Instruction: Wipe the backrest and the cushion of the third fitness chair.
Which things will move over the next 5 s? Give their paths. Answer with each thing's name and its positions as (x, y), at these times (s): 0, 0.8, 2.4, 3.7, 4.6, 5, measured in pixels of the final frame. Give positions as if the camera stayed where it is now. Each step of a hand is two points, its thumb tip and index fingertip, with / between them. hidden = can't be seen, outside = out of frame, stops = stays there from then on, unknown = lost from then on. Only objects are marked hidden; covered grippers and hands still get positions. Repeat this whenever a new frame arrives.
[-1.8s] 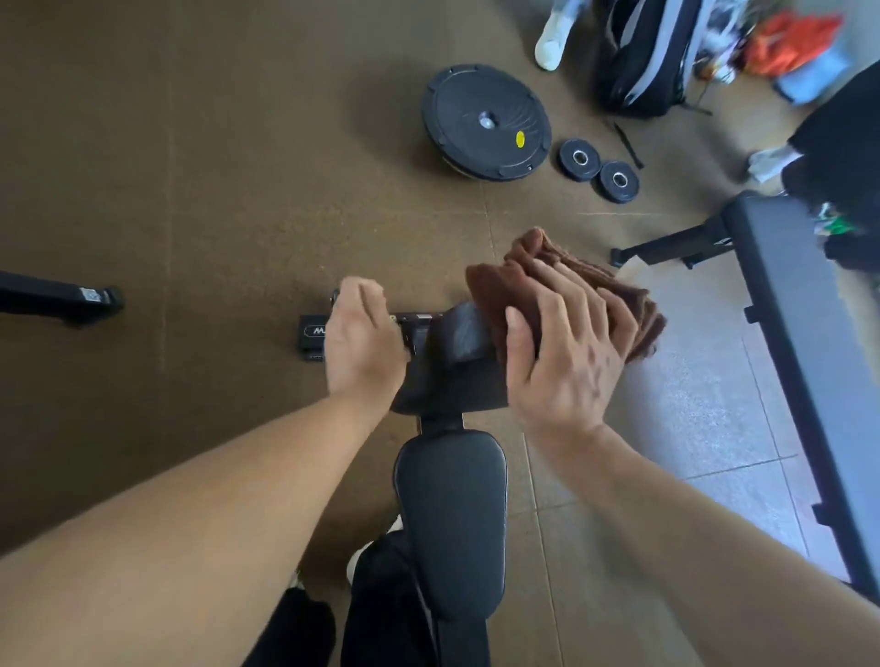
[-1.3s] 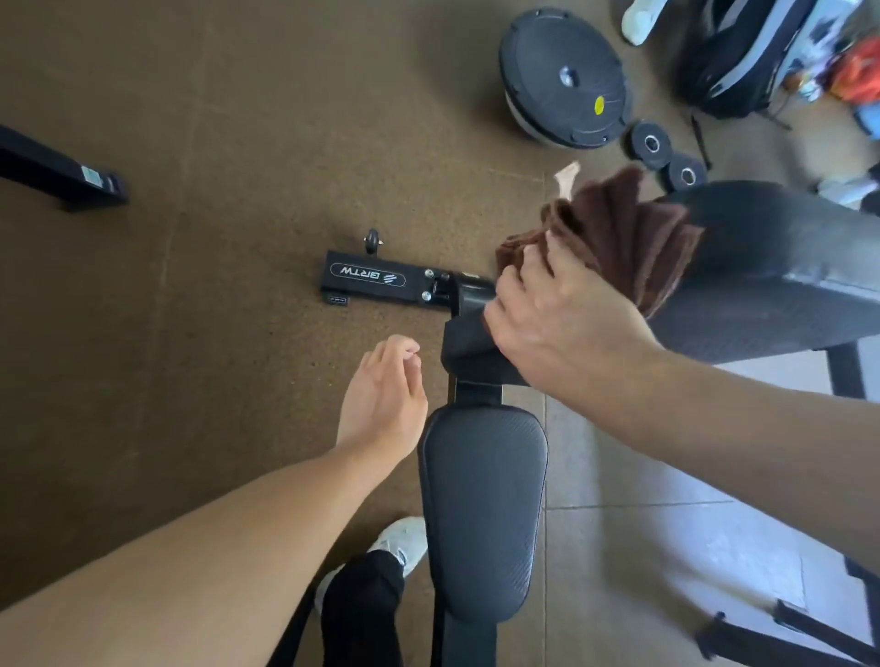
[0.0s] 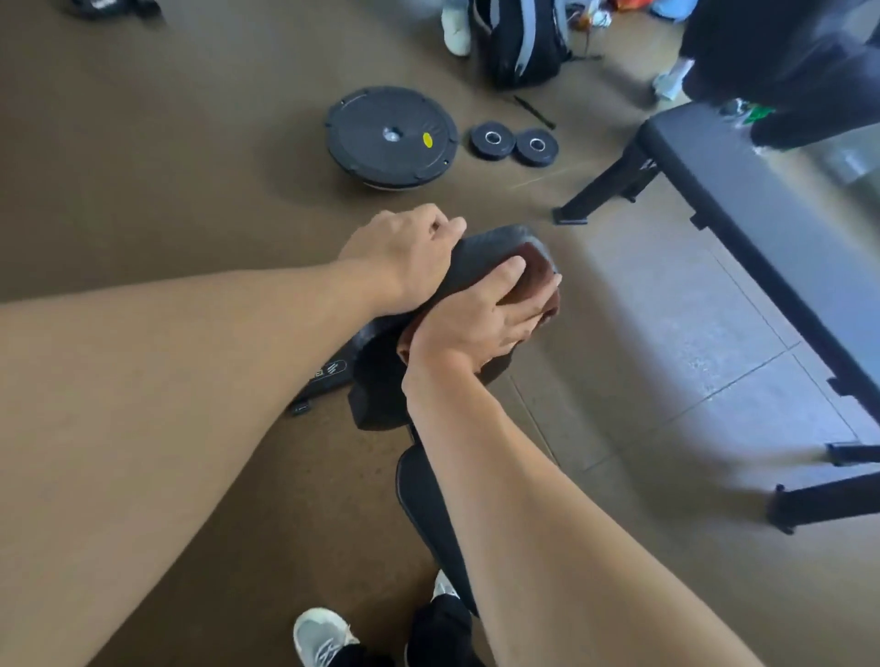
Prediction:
brown cleaning cloth: (516, 286) (461, 357) hidden (397, 403) (523, 433) (475, 457)
left hand: (454, 212)/(446, 233) (446, 215)/(438, 252) (414, 211)/(409, 245) (352, 452)/(353, 462) (434, 507)/(437, 484) (427, 492)/(427, 448)
right hand: (524, 266)/(557, 274) (537, 317)/(506, 332) unknown

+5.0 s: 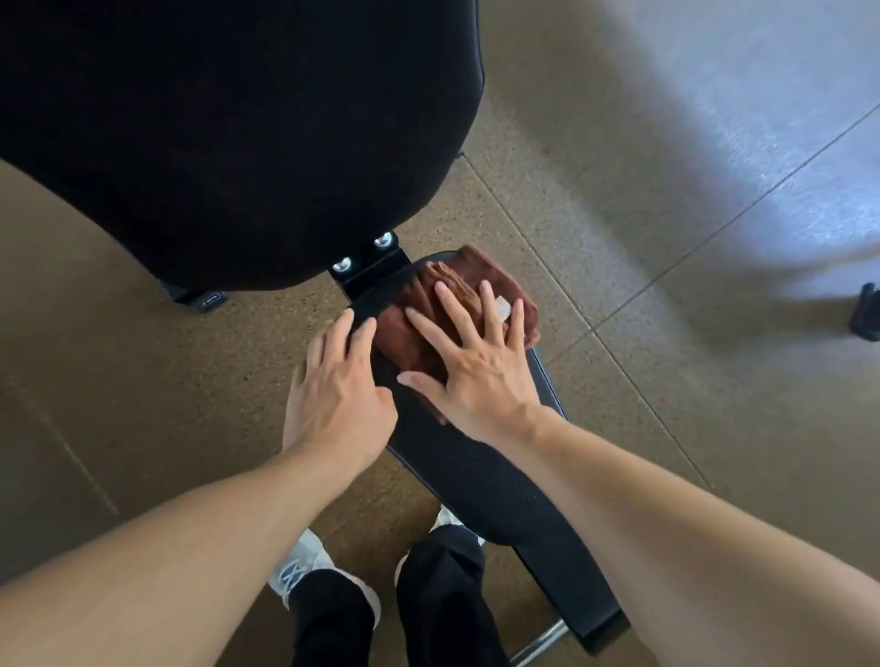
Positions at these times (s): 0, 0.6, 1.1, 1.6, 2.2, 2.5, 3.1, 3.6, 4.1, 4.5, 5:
brown cleaning cloth: (451, 309) (411, 321) (373, 300) (471, 446) (485, 296) (537, 399) (475, 276) (545, 403) (549, 426) (552, 497) (438, 427)
left hand: (375, 380)/(364, 309) (334, 445)/(322, 356) (278, 492)/(281, 433) (371, 470)/(366, 385) (409, 352)/(425, 286) (432, 325)/(448, 311) (435, 351)/(445, 260) (429, 428)/(525, 338) (422, 440)/(521, 346) (423, 442)/(525, 346) (287, 433)/(315, 354)
right hand: (403, 373)/(411, 310) (368, 382)/(369, 340) (303, 361)/(312, 320) (419, 501)/(428, 442) (475, 279)/(503, 252) (533, 394)/(558, 354) (458, 248)/(465, 246) (545, 375)/(559, 367) (562, 413)/(572, 392) (531, 497)/(567, 472) (397, 470)/(396, 416)

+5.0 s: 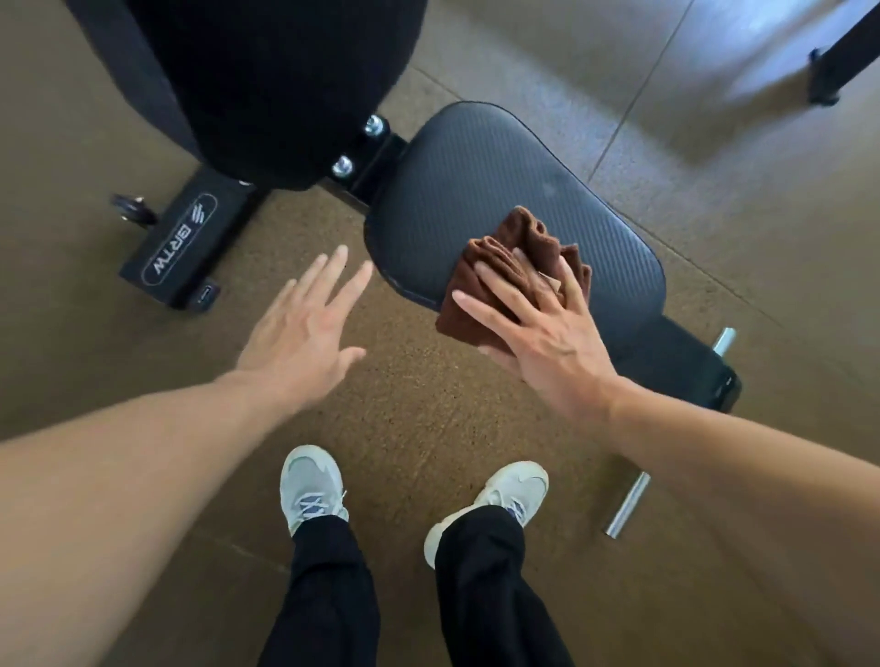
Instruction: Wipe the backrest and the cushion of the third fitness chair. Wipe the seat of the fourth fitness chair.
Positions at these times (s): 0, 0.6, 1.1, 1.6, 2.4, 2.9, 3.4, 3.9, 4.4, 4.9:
brown cleaning cloth: (512, 279) (491, 287) (414, 246) (561, 229) (563, 199) (439, 209) (298, 220) outside hidden hidden
left hand: (365, 347)/(363, 255) (332, 360)/(323, 260) (373, 279)/(341, 213) (499, 319)/(451, 209) (460, 319)/(451, 213) (367, 396)/(380, 312) (173, 450)/(178, 388) (167, 641)/outside unknown
right hand: (486, 341)/(467, 286) (517, 352)/(450, 318) (413, 316)/(370, 274) (548, 240)/(543, 195) (559, 205)/(560, 164) unknown

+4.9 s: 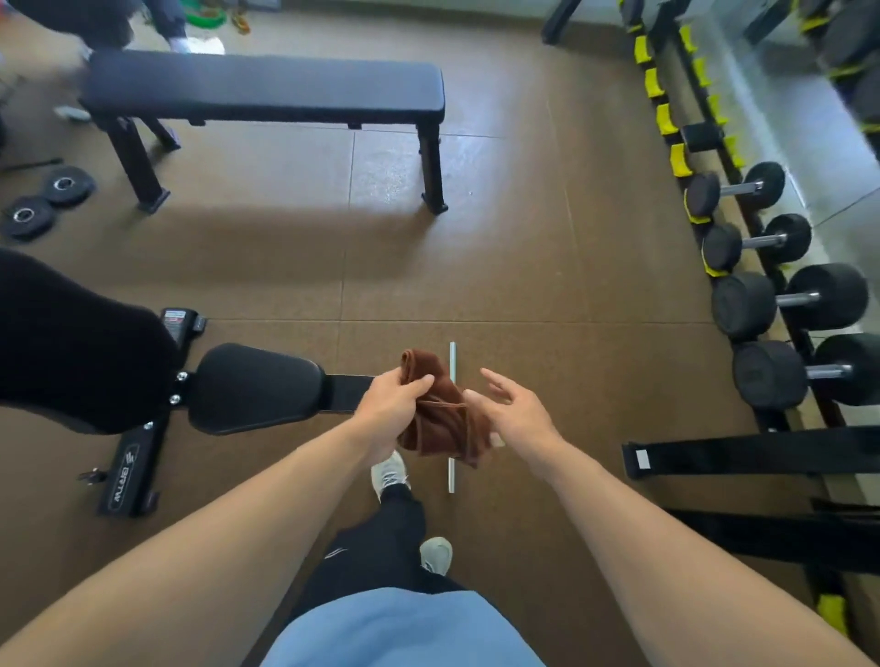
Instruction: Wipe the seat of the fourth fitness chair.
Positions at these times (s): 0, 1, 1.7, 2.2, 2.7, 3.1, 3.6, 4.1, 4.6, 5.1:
brown cleaning cloth: (440, 410) (508, 175) (513, 51) (446, 47) (410, 39) (405, 40) (417, 67) (415, 74) (402, 67) (409, 107)
left hand: (431, 378)/(436, 379) (486, 207)/(474, 205) (481, 52)/(512, 72) (433, 29)/(429, 41) (396, 33)/(390, 29) (388, 39)/(382, 38) (390, 63)/(390, 58) (378, 88)/(360, 57) stops
right hand: (464, 392)/(484, 367) (555, 113)/(530, 109) (524, 23)/(507, 21) (463, 37)/(457, 52) (422, 27)/(419, 41) (415, 27)/(419, 35) (433, 51)/(440, 54) (399, 73)/(418, 67) (390, 69)/(393, 61) (397, 121)/(395, 106)

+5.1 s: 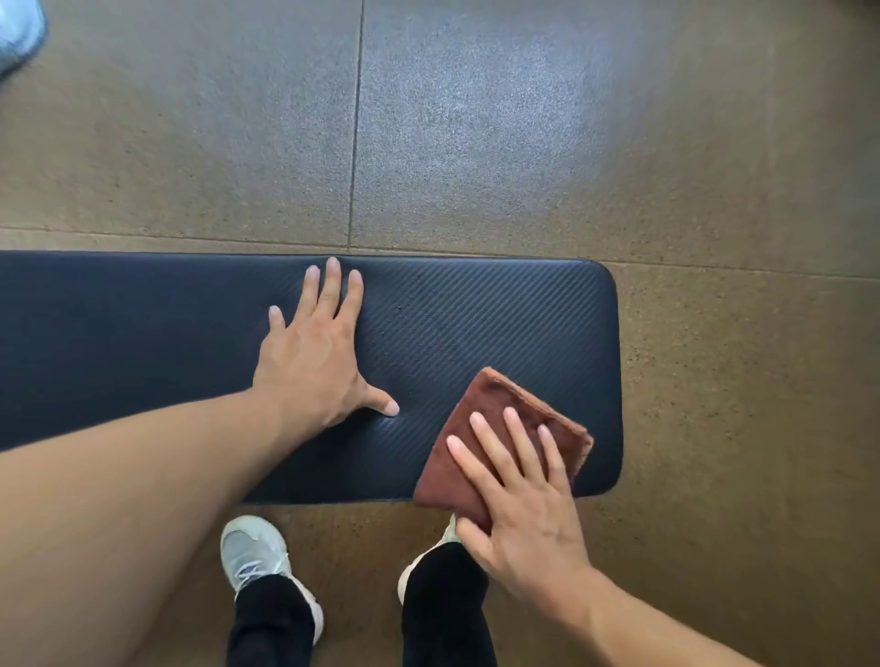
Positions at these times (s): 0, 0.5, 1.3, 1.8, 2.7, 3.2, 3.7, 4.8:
brown cleaning cloth: (500, 443) (459, 298) (422, 411) (466, 377) (388, 353) (365, 410) (332, 347) (378, 422)
left hand: (410, 411)/(354, 264) (321, 381)/(308, 306) (385, 520)/(387, 470) (425, 477)/(406, 519) (315, 404)/(279, 317) (306, 449)/(276, 322) (213, 450)/(178, 334) (218, 450)/(187, 330)
right hand: (461, 519)/(456, 441) (384, 325)/(436, 257) (453, 349)/(472, 369) (480, 277)/(504, 229) (340, 322)/(370, 252) (339, 421)/(360, 362) (302, 304)/(318, 254) (369, 458)/(373, 404)

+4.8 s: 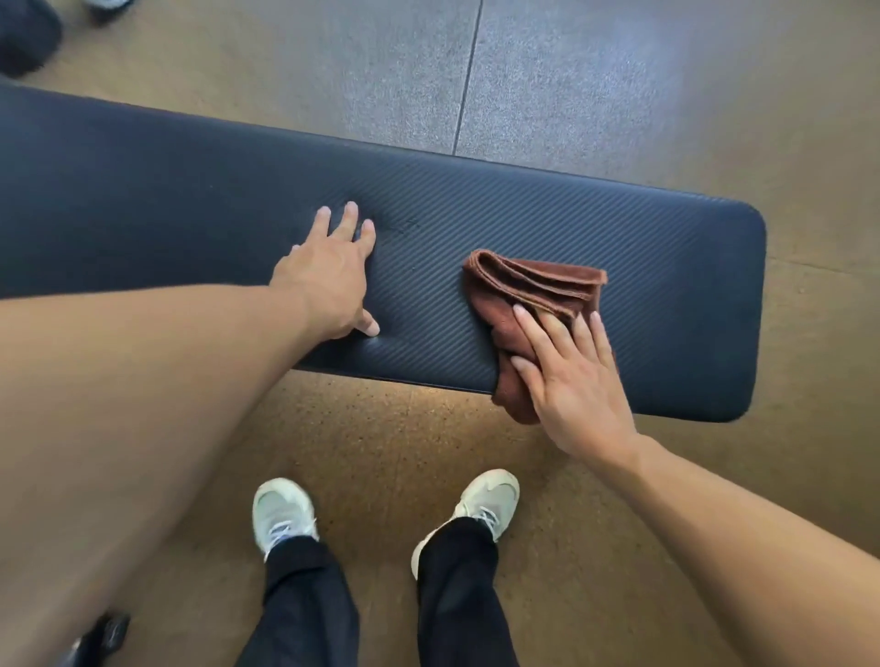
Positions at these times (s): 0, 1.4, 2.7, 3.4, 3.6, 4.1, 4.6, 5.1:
brown cleaning cloth: (529, 323) (626, 338) (677, 352) (654, 354) (609, 354) (688, 368) (477, 327) (315, 311)
left hand: (378, 329)/(364, 215) (486, 383)/(494, 307) (475, 374)/(491, 304) (474, 375)/(491, 305) (475, 369)/(494, 302) (484, 378)/(493, 302) (357, 396)/(356, 321) (219, 386)/(173, 304)
right hand: (520, 354)/(522, 309) (579, 404)/(597, 329) (653, 421)/(658, 346) (650, 427)/(646, 349) (607, 420)/(589, 349) (695, 436)/(680, 359) (468, 397)/(452, 327) (314, 371)/(313, 311)

